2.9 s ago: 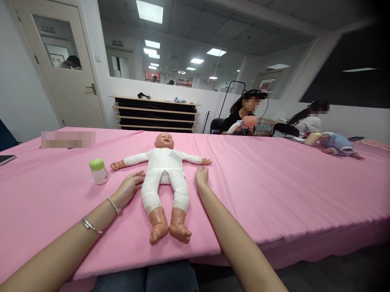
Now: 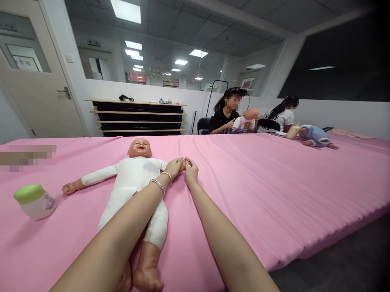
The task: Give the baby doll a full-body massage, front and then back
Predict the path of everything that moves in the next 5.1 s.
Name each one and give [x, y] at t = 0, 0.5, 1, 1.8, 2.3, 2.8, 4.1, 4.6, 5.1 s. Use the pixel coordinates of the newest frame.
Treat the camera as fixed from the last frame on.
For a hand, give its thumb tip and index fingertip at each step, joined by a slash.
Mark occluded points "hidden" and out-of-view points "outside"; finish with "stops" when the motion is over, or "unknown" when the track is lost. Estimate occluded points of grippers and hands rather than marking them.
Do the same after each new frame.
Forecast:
right hand: [186, 160]/[184, 158] [188, 159]/[185, 158] [186, 159]/[184, 160] [186, 158]/[183, 159] [190, 161]/[195, 158] [172, 158]/[178, 150] [83, 171]/[84, 174] [79, 176]/[83, 178] [66, 212]/[59, 211]

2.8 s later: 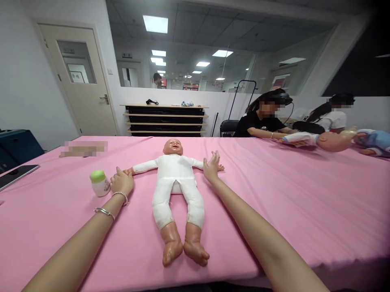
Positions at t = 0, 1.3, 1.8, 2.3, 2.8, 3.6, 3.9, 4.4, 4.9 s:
left hand: [131, 173]/[117, 168] [135, 165]/[135, 162] [132, 166]/[133, 163] [127, 171]/[129, 172] [141, 176]/[142, 169] [151, 217]/[160, 200] [155, 228]/[163, 204] [139, 183]/[148, 183] [212, 268]/[235, 251]
right hand: [204, 159]/[209, 152] [136, 164]/[136, 166] [133, 168]/[134, 170] [133, 191]/[128, 191] [164, 270]/[162, 260] [151, 229]/[147, 208] [158, 215]/[152, 214] [161, 284]/[146, 234] [212, 264]/[207, 245]

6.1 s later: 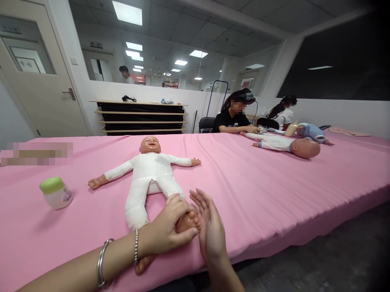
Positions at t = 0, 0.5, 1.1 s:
left hand: [197, 229]/[194, 223] [199, 251]/[189, 246] [199, 252]/[189, 246]
right hand: [209, 196]/[198, 190] [181, 168]/[180, 165] [178, 166]/[174, 164]

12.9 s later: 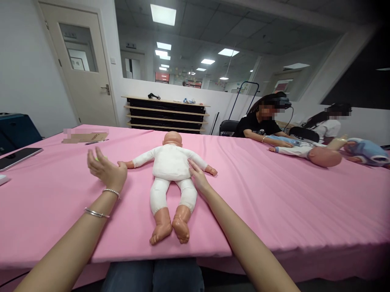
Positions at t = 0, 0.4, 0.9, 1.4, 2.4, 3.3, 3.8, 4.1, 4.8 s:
white bottle with green cap: hidden [116, 156] [169, 174] [155, 173] [127, 170] stops
left hand: [123, 162]/[101, 148] [126, 160]/[107, 147] [165, 177]/[177, 169] unknown

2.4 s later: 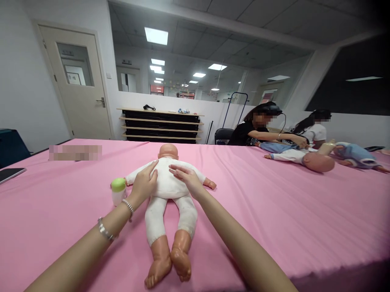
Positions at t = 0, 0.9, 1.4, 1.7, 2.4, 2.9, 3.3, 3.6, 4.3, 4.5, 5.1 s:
left hand: [157, 170]/[160, 161] [144, 166]/[143, 163] [155, 169]/[154, 164] [143, 168]/[141, 164] [140, 171]/[141, 168] [170, 186]/[174, 180] [150, 247]/[162, 239] [156, 238]/[169, 220] [163, 183]/[165, 174] [162, 183]/[164, 171] [168, 166]/[170, 160]
right hand: [175, 168]/[169, 164] [192, 164]/[196, 159] [183, 169]/[182, 164] [196, 170]/[196, 165] [197, 172]/[197, 167] [173, 185]/[170, 177] [191, 250]/[175, 235] [175, 229]/[164, 223] [172, 181]/[175, 172] [172, 183]/[171, 171] [172, 166]/[173, 158]

